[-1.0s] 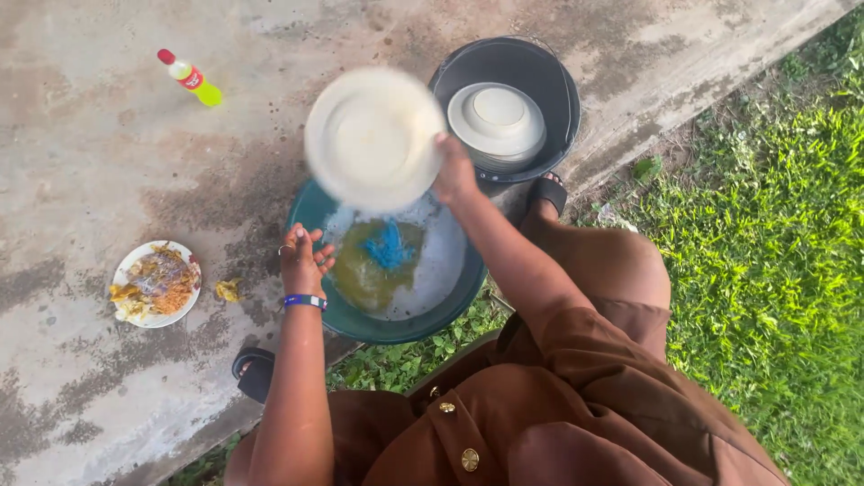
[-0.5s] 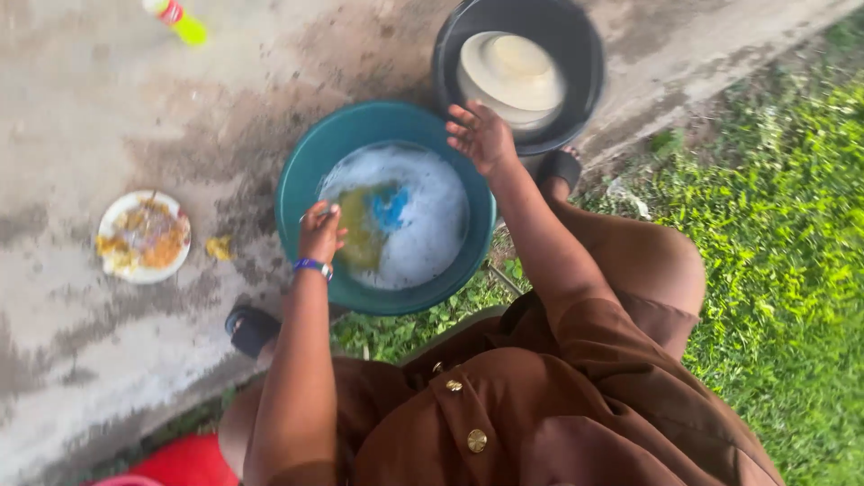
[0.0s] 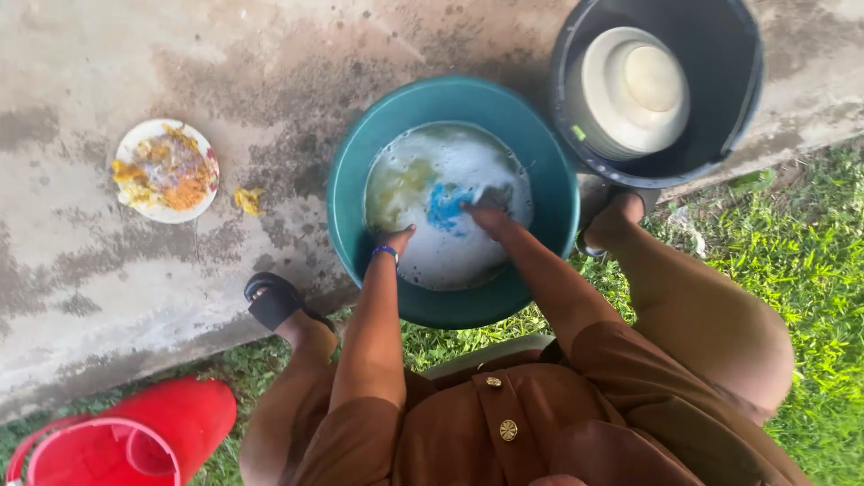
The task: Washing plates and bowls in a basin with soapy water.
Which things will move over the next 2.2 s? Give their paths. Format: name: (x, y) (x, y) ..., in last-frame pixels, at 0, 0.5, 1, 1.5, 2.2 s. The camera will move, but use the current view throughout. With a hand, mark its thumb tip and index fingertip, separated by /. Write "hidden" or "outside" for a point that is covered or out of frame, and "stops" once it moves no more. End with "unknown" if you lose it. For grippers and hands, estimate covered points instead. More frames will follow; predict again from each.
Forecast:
blue mesh sponge: (447, 205) (447, 205) (411, 199) (409, 192) (424, 189)
white plate with red flower print: hidden (438, 211) (438, 225) (430, 195) (405, 195)
left hand: (415, 225)/(401, 214) (414, 225)/(391, 208) (418, 226)/(412, 227) (412, 219)/(401, 208) (370, 215)/(341, 204)
right hand: (460, 205)/(474, 198) (464, 214)/(467, 185) (464, 213)/(462, 188) (467, 199)/(471, 183) (444, 180)/(457, 176)

